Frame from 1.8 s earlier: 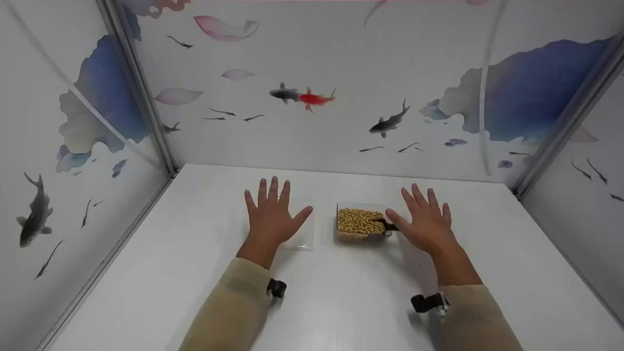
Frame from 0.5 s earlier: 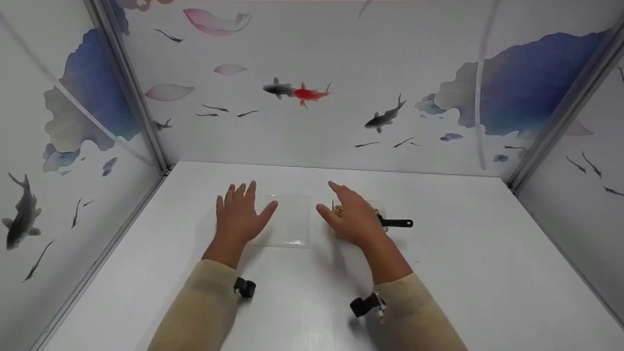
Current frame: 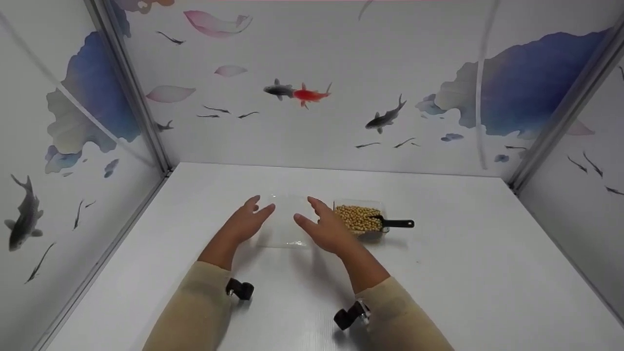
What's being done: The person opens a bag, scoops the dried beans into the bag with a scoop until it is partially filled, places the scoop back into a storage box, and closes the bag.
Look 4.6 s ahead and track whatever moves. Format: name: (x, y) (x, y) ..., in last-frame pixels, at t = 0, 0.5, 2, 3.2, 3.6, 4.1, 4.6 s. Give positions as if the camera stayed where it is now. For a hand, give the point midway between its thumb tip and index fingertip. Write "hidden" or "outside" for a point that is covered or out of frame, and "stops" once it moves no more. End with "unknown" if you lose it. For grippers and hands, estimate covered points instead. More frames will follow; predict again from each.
translucent plastic zip bag: (286, 221) (285, 221) (292, 219) (337, 211) (332, 214) (334, 217) (340, 221)
left hand: (272, 201) (272, 207) (279, 199) (321, 195) (320, 197) (324, 188) (341, 187)
right hand: (306, 208) (305, 216) (324, 203) (366, 201) (359, 206) (359, 195) (356, 186)

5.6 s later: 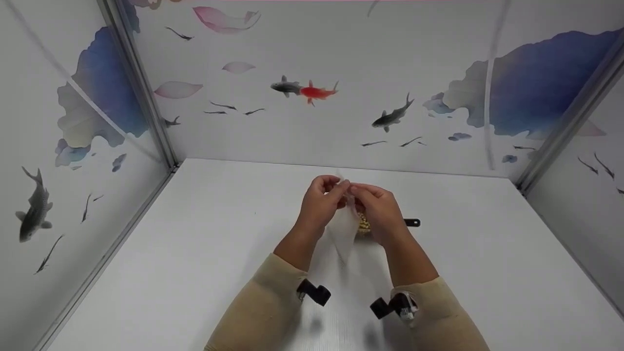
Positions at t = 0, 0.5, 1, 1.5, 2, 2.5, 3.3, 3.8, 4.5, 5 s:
translucent plastic zip bag: (343, 221) (343, 222) (343, 222) (342, 223) (345, 223) (346, 224) (342, 224) (340, 221) (338, 210) (340, 211)
left hand: (348, 181) (348, 182) (347, 184) (347, 185) (355, 188) (357, 190) (357, 192) (353, 192) (334, 186) (341, 189)
right hand: (354, 187) (353, 188) (352, 189) (347, 192) (353, 189) (357, 190) (358, 194) (363, 192) (377, 194) (376, 193)

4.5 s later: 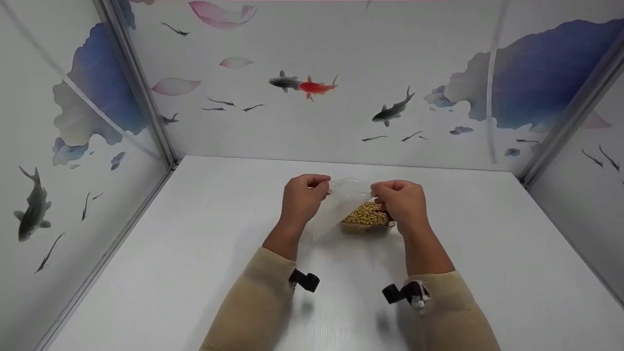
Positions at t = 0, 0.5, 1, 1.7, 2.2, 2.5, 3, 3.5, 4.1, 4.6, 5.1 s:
translucent plastic zip bag: (337, 206) (340, 207) (346, 210) (347, 194) (344, 194) (341, 194) (340, 194) (338, 195) stops
black plastic scoop: (385, 212) (385, 212) (385, 212) (385, 212) (385, 212) (385, 212) (385, 212) (382, 213) (378, 213) (380, 206) (380, 197)
left hand: (334, 182) (341, 185) (355, 196) (348, 185) (344, 185) (341, 183) (341, 181) (341, 181) (339, 181) stops
right hand: (377, 189) (376, 188) (376, 187) (375, 185) (383, 180) (391, 186) (394, 209) (393, 218) (396, 213) (399, 209) (400, 200)

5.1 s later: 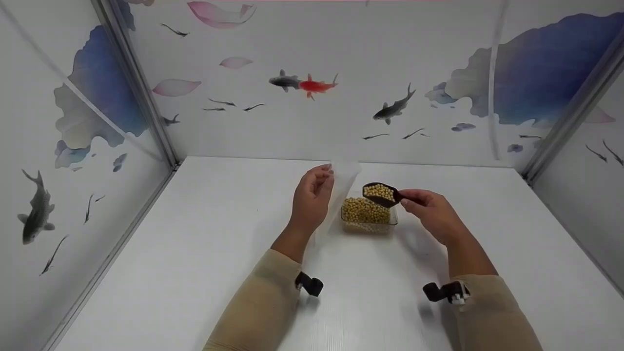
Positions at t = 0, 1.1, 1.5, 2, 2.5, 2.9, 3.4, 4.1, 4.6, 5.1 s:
black plastic scoop: (382, 195) (366, 162) (366, 164) (367, 165) (391, 185) (388, 201) (380, 209) (372, 209) stops
right hand: (403, 198) (387, 160) (386, 162) (390, 164) (411, 187) (405, 201) (394, 209) (385, 210) stops

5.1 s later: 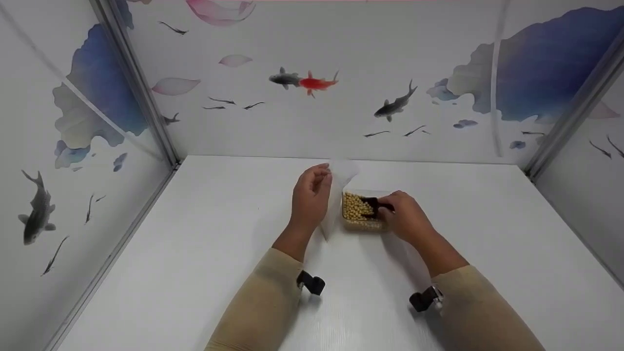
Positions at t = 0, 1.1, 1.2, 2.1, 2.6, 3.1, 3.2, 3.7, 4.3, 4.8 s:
black plastic scoop: (371, 207) (384, 191) (386, 184) (366, 163) (366, 163) (377, 162) (382, 164) (389, 203) (380, 210) (373, 210)
right hand: (383, 207) (405, 195) (407, 189) (387, 162) (386, 164) (401, 164) (406, 167) (407, 200) (395, 210) (385, 210)

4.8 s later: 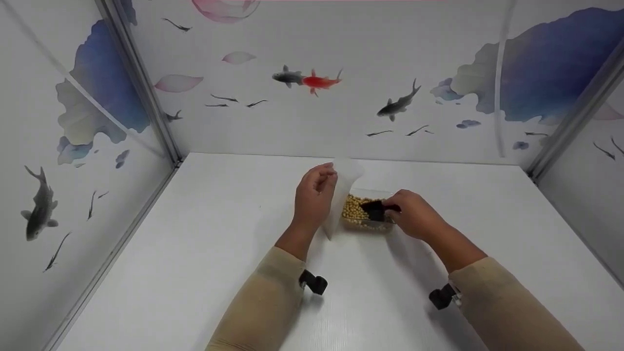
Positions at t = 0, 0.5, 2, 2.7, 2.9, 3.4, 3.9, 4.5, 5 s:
black plastic scoop: (375, 210) (370, 211) (385, 191) (374, 156) (369, 159) (369, 160) (380, 160) (389, 192) (380, 201)
right hand: (387, 210) (381, 213) (406, 192) (396, 159) (390, 159) (389, 162) (402, 161) (406, 191) (395, 199)

